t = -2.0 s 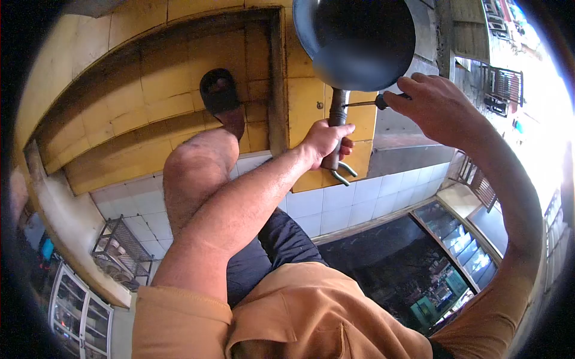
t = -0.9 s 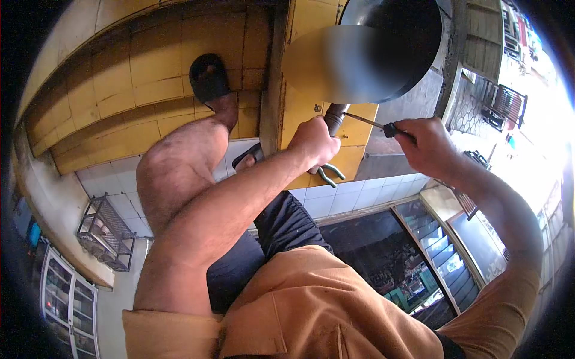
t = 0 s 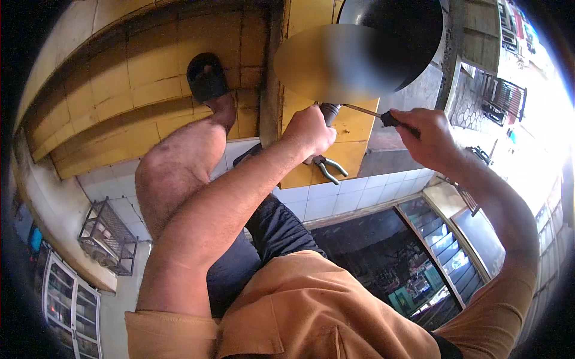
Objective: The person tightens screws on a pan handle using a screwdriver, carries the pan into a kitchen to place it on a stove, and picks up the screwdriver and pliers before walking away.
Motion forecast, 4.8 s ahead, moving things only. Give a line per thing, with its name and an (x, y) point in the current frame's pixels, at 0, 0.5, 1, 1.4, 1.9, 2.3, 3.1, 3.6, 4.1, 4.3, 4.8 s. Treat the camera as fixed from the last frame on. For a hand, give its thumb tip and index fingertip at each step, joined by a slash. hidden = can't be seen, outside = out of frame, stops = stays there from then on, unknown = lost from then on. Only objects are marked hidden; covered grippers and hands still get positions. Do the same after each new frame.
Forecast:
black wok pan with brown handle: (382, 49) (383, 51) (385, 52) (388, 53) (386, 53) (383, 52) (386, 56) (385, 56) (388, 59) (385, 60) (383, 53)
right hand: (401, 125)/(393, 111) (401, 135)/(392, 116) (401, 128)/(399, 106) (393, 139)/(390, 124) (394, 128)/(386, 107) (401, 139)/(387, 119) (401, 131)/(389, 109) (392, 133)/(390, 122) (398, 131)/(400, 117) (395, 132)/(395, 126) (395, 140)/(393, 125)

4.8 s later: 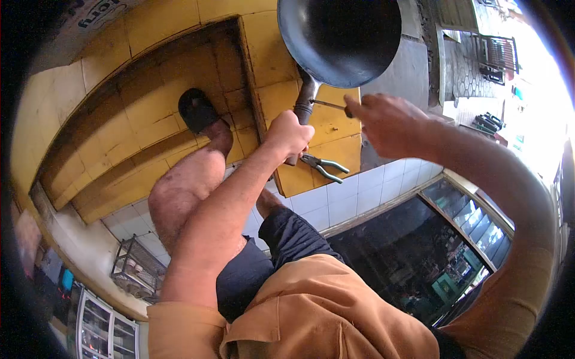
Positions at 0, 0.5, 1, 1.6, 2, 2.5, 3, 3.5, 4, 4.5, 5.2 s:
black wok pan with brown handle: (337, 43) (339, 44) (343, 49) (343, 55) (345, 42) (350, 47) (352, 47) (352, 45) (355, 42) (394, 38) (347, 56)
screwdriver with teal and black handle: (349, 110) (346, 94) (349, 101) (340, 105) (395, 118) (354, 142) stops
small metal screw: (334, 128) (334, 128) (334, 128) (334, 128) (334, 128) (334, 128) (334, 128) (334, 128) (334, 128) (341, 129) (352, 130)
left hand: (307, 129)/(302, 133) (309, 130)/(303, 132) (301, 128)/(294, 131) (303, 129)/(293, 129) (313, 124)/(304, 131) (321, 124)/(310, 126) (324, 128)/(315, 127) (321, 129)/(311, 129) (317, 131)/(308, 124) (358, 160)/(363, 145) (335, 166)/(333, 158)
right hand: (365, 124)/(361, 109) (361, 107)/(338, 91) (356, 114)/(356, 105) (360, 119)/(344, 103) (399, 133)/(403, 120) (355, 154)/(364, 141) (332, 130)/(336, 104) (349, 118)/(353, 102) (342, 136)/(345, 129) (340, 132)/(342, 130) (355, 133)/(354, 130)

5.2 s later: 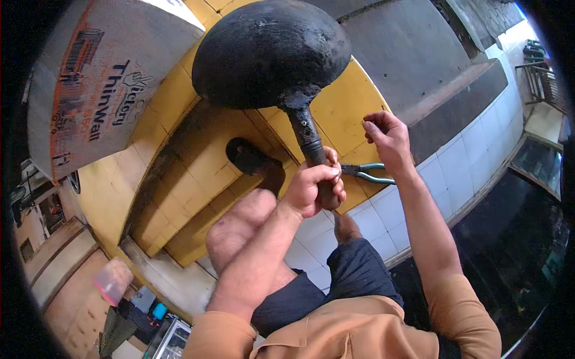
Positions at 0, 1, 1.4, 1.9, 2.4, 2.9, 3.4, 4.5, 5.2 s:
black wok pan with brown handle: (273, 59) (290, 70) stops
screwdriver with teal and black handle: (394, 136) (394, 136) (394, 136) (394, 136) (394, 136) (394, 136) (394, 136) (394, 136) (377, 135)
small metal screw: (364, 121) (345, 116) (343, 116) (343, 117) (342, 119) (342, 122) (341, 124) (346, 121) (345, 119)
left hand: (334, 169)/(333, 161) (352, 129)/(348, 121) (345, 120)/(348, 117) (344, 118)/(349, 116) (345, 121)/(350, 119) (347, 121)/(350, 120) (341, 125)/(334, 117) (347, 121)/(342, 118) (347, 122)/(342, 118)
right hand: (365, 123)/(366, 120) (348, 121)/(347, 119) (346, 120)/(349, 116) (346, 120)/(349, 119) (347, 120)/(351, 119) (346, 119)/(349, 119) (345, 118)/(348, 117) (398, 145)/(407, 136) (388, 143)/(390, 140)

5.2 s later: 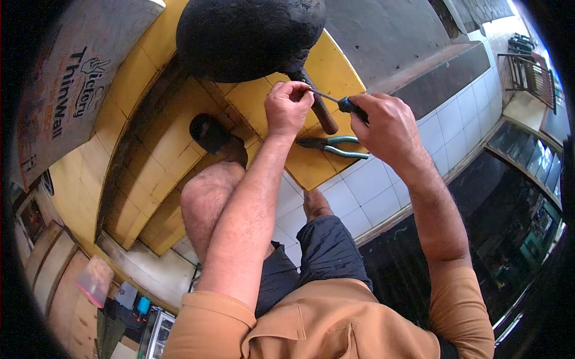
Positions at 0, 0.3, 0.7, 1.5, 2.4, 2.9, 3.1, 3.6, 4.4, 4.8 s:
screwdriver with teal and black handle: (345, 104) (345, 103) (337, 96) (327, 96) (326, 94) (332, 90) (329, 91) (331, 92) (327, 85) (323, 87)
left hand: (312, 91)/(307, 87) (312, 92)/(306, 87) (312, 91)/(308, 86) (309, 89)/(307, 84) (313, 88)/(307, 81) (313, 88)/(309, 80) (313, 87)/(307, 80) (313, 87)/(307, 79) stops
right hand: (358, 114)/(360, 110) (359, 113)/(362, 111) (350, 105)/(355, 103) (355, 111)/(348, 101) (344, 103)/(345, 99) (344, 92)/(350, 87) (349, 108)/(341, 97) (346, 92)/(341, 86) (355, 98)/(339, 86) (355, 104)/(335, 91)

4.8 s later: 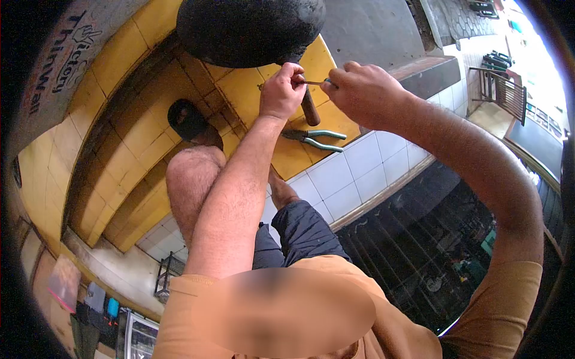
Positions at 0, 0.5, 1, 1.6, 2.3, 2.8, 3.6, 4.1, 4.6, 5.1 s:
left hand: (305, 82)/(300, 72) (304, 83)/(301, 74) (304, 82)/(302, 78) (304, 84)/(301, 80) (305, 82)/(302, 78) (302, 84)/(298, 78) (299, 90)/(289, 83) (298, 89)/(286, 82) (297, 87)/(287, 82) (296, 87)/(279, 83)
right hand: (347, 101)/(331, 89) (337, 84)/(339, 88) (346, 104)/(327, 86) (328, 82)/(325, 80) (331, 82)/(327, 75) (345, 90)/(331, 75) (335, 84)/(336, 84) (329, 91)/(327, 85) (338, 96)/(336, 86) (327, 79)/(331, 74)

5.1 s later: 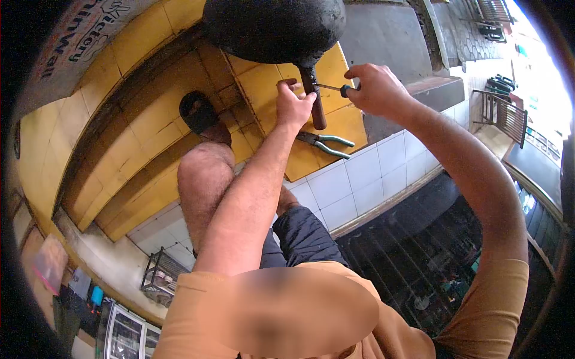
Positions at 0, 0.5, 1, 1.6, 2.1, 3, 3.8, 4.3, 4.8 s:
black wok pan with brown handle: (275, 29) (275, 32) (275, 36) (274, 35) (275, 37) (274, 34) (277, 4) (271, 5) (257, 5)
screwdriver with teal and black handle: (345, 91) (346, 91) (345, 93) (344, 91) (343, 90) (345, 92) (380, 105) (366, 91) (356, 87)
small metal screw: (315, 84) (315, 85) (314, 85) (313, 86) (312, 85) (314, 86) (299, 74) (291, 81) (289, 81)
left hand: (315, 90)/(298, 85) (327, 95)/(320, 88) (323, 102)/(311, 93) (322, 104)/(309, 92) (321, 103)/(307, 92) (321, 102)/(308, 91) (319, 96)/(311, 97) (310, 106)/(306, 106) (312, 107)/(309, 104)
right hand: (349, 84)/(352, 80) (361, 106)/(354, 94) (354, 100)/(353, 95) (349, 86)/(347, 88) (359, 106)/(350, 97) (364, 107)/(350, 95) (400, 130)/(406, 112) (400, 108)/(404, 88) (393, 100)/(397, 82)

